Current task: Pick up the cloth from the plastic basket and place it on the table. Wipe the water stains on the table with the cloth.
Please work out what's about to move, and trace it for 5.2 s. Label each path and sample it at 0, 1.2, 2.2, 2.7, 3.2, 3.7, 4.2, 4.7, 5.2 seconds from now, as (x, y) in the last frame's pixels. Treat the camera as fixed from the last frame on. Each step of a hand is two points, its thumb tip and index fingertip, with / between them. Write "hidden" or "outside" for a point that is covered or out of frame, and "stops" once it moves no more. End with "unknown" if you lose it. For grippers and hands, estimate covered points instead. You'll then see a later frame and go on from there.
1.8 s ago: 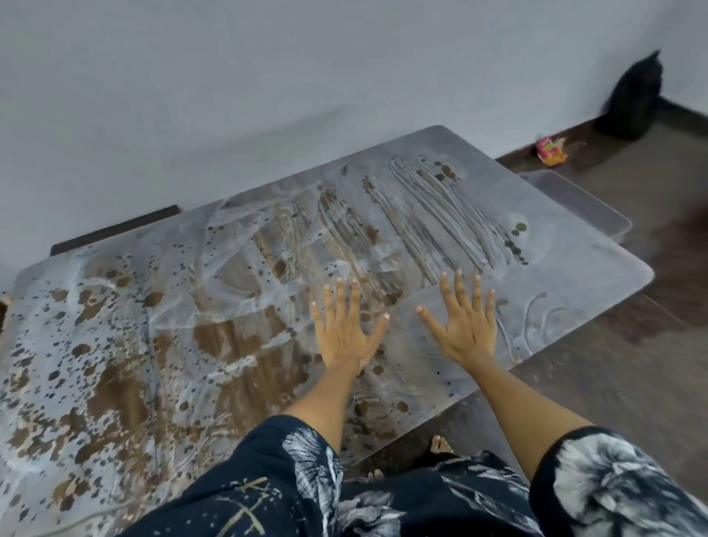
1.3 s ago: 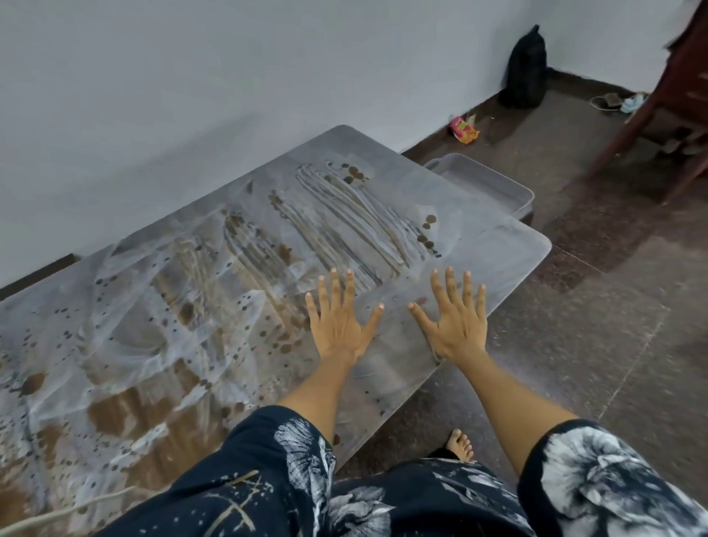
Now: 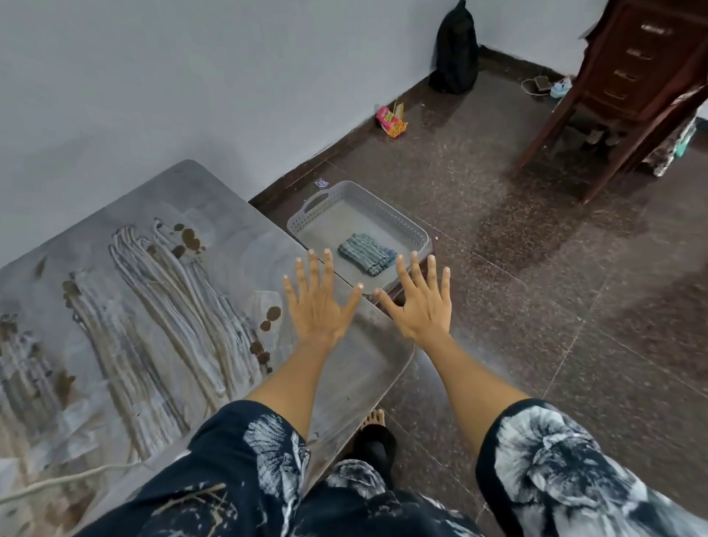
blue-green checked cloth: (367, 254) (360, 248) (334, 216) (234, 255) (100, 496) outside outside outside outside
left hand: (357, 283)/(322, 249) (357, 247)/(340, 249) (318, 218)/(316, 224) (216, 267)/(213, 273) outside outside outside outside outside
right hand: (376, 290)/(400, 254) (372, 242)/(374, 230) (335, 208)/(339, 212) (237, 246)/(237, 250) (93, 498)/(102, 479) outside outside outside outside

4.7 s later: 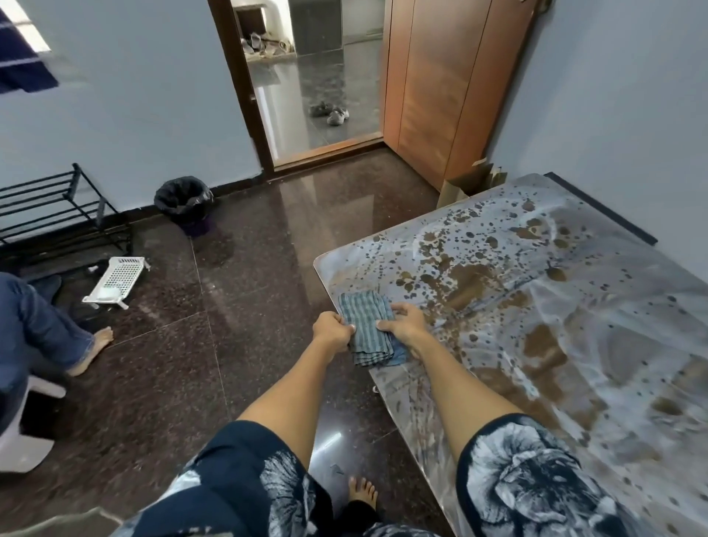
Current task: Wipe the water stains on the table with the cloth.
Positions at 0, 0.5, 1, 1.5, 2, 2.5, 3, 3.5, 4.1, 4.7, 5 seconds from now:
blue-green checked cloth: (370, 327) (352, 277) (344, 255) (366, 251) (334, 260) (365, 258) (382, 265) (371, 260) (427, 228) (447, 226) (431, 229)
left hand: (349, 327)/(342, 327) (341, 280)/(328, 275) (310, 236)/(311, 254) (313, 237)/(318, 257) (299, 231)/(307, 259) (302, 232)/(312, 258) (312, 236)/(323, 256) (322, 231)/(332, 253) (356, 215)/(367, 236) (383, 206)/(391, 229) (386, 206)/(394, 228)
right hand: (375, 323)/(389, 310) (356, 274)/(368, 260) (321, 252)/(331, 240) (358, 251)/(360, 233) (319, 275)/(315, 265) (347, 260)/(352, 242) (373, 267)/(375, 252) (349, 264)/(353, 251) (417, 226)/(419, 213) (441, 225)/(444, 216) (417, 224)/(425, 215)

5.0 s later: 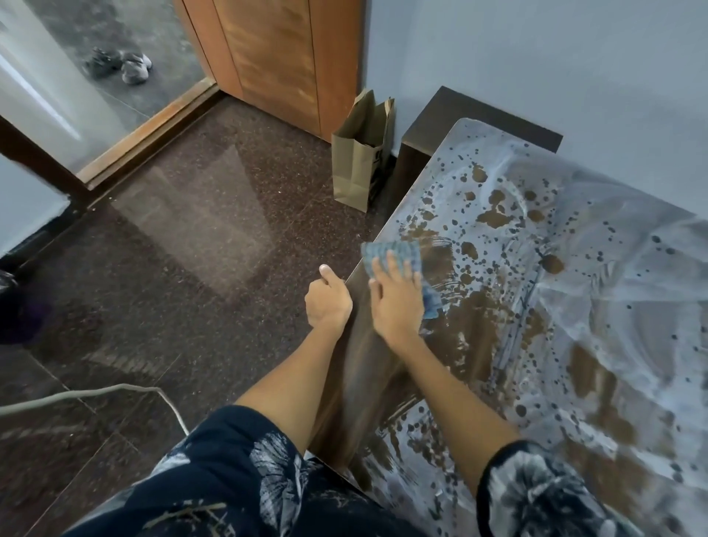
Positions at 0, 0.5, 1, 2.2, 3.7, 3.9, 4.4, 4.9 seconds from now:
blue-green checked cloth: (397, 273) (477, 251) (400, 250) (518, 230) (453, 187) (541, 201) (434, 182) (485, 179)
left hand: (321, 264)/(341, 283) (348, 253)/(356, 270) (361, 242)/(369, 259) (349, 223)/(380, 241) (389, 178)/(404, 200) (394, 178)/(405, 196) (399, 174)/(406, 191) (417, 159)/(421, 175)
right hand: (376, 275)/(378, 252) (464, 249)/(470, 231) (386, 255)/(381, 237) (502, 226)/(510, 210) (446, 186)/(442, 171) (532, 196)/(539, 186) (426, 180)/(422, 166) (472, 174)/(479, 157)

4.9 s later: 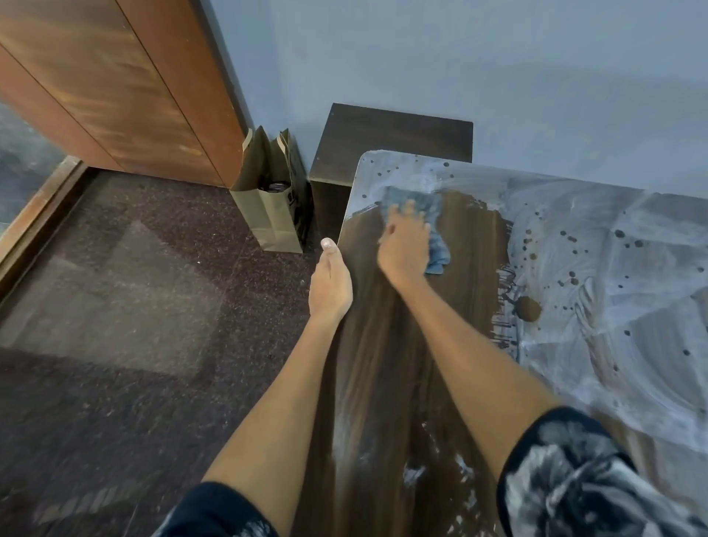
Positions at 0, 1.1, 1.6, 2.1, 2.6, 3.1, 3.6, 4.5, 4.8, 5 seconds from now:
blue-green checked cloth: (415, 224) (383, 180) (392, 189) (440, 181) (443, 163) (417, 189) (480, 218) (411, 245) (463, 216) (507, 257)
left hand: (325, 237)/(339, 243) (352, 223)/(339, 219) (359, 224)/(343, 212) (362, 224)/(343, 212) (355, 228)/(339, 214) (362, 234)/(339, 216) (368, 232)/(340, 217) (368, 257)/(341, 241) (369, 273)/(342, 251) (369, 272)/(343, 252)
right hand: (398, 224)/(400, 199) (378, 183)/(367, 169) (376, 189)/(376, 162) (421, 180)/(436, 154) (427, 168)/(435, 136) (402, 191)/(399, 166) (456, 218)/(474, 189) (389, 247)/(393, 216) (448, 224)/(453, 188) (489, 256)/(508, 229)

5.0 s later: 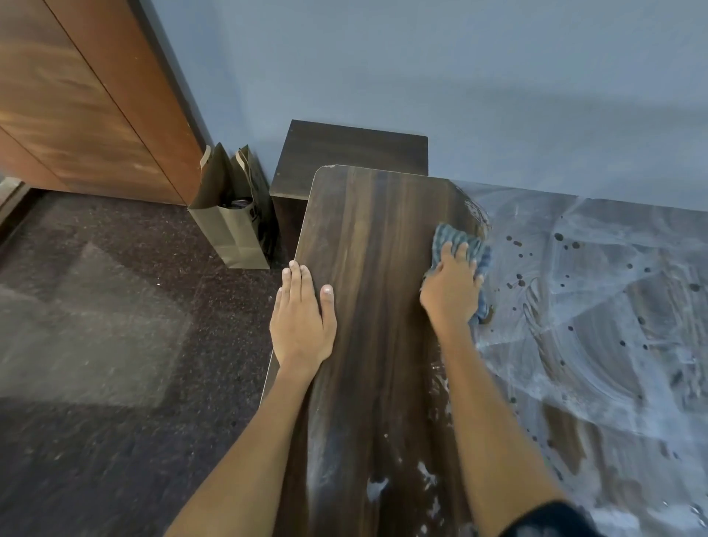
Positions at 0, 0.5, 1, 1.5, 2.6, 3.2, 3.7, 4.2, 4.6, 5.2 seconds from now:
blue-green checked cloth: (459, 264) (434, 254) (376, 307) (445, 353) (398, 383) (387, 456) (463, 469) (478, 436) outside outside
left hand: (325, 285)/(300, 267) (312, 305)/(301, 279) (312, 322)/(302, 294) (312, 350)/(301, 319) (313, 408)/(303, 371) (315, 447)/(302, 401) (312, 480)/(300, 429) (310, 535)/(296, 475) outside/(295, 498) outside/(295, 509)
right hand: (442, 264)/(458, 237) (420, 261)/(422, 225) (357, 314)/(356, 276) (421, 356)/(436, 317) (390, 389)/(383, 346) (365, 464)/(364, 414) (438, 475)/(443, 431) (463, 446)/(458, 410) outside/(371, 520) outside

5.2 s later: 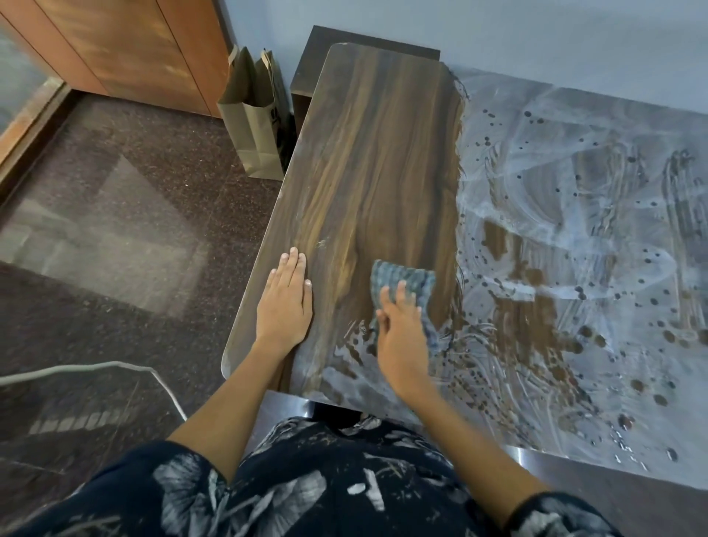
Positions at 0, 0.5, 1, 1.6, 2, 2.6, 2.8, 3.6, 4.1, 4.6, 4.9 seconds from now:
blue-green checked cloth: (403, 301) (429, 274) (351, 313) (335, 362) (388, 354) (376, 376) (450, 355) (479, 257) (456, 159) (465, 84) (483, 81)
left hand: (305, 279)/(299, 254) (304, 305)/(293, 277) (302, 337)/(291, 307) (287, 346)/(287, 310) (277, 331)/(278, 301) (299, 310)/(303, 288) (330, 308)/(336, 285) (395, 261)/(397, 239) (428, 165)/(421, 145) (445, 118)/(435, 98) (445, 116)/(436, 96)
right hand: (385, 308)/(383, 283) (419, 279)/(418, 260) (358, 320)/(337, 299) (331, 384)/(313, 347) (382, 371)/(371, 336) (376, 429)/(360, 389) (444, 367)/(438, 339) (479, 274)/(470, 242) (452, 162)/(445, 140) (457, 79)/(453, 74) (468, 86)/(479, 58)

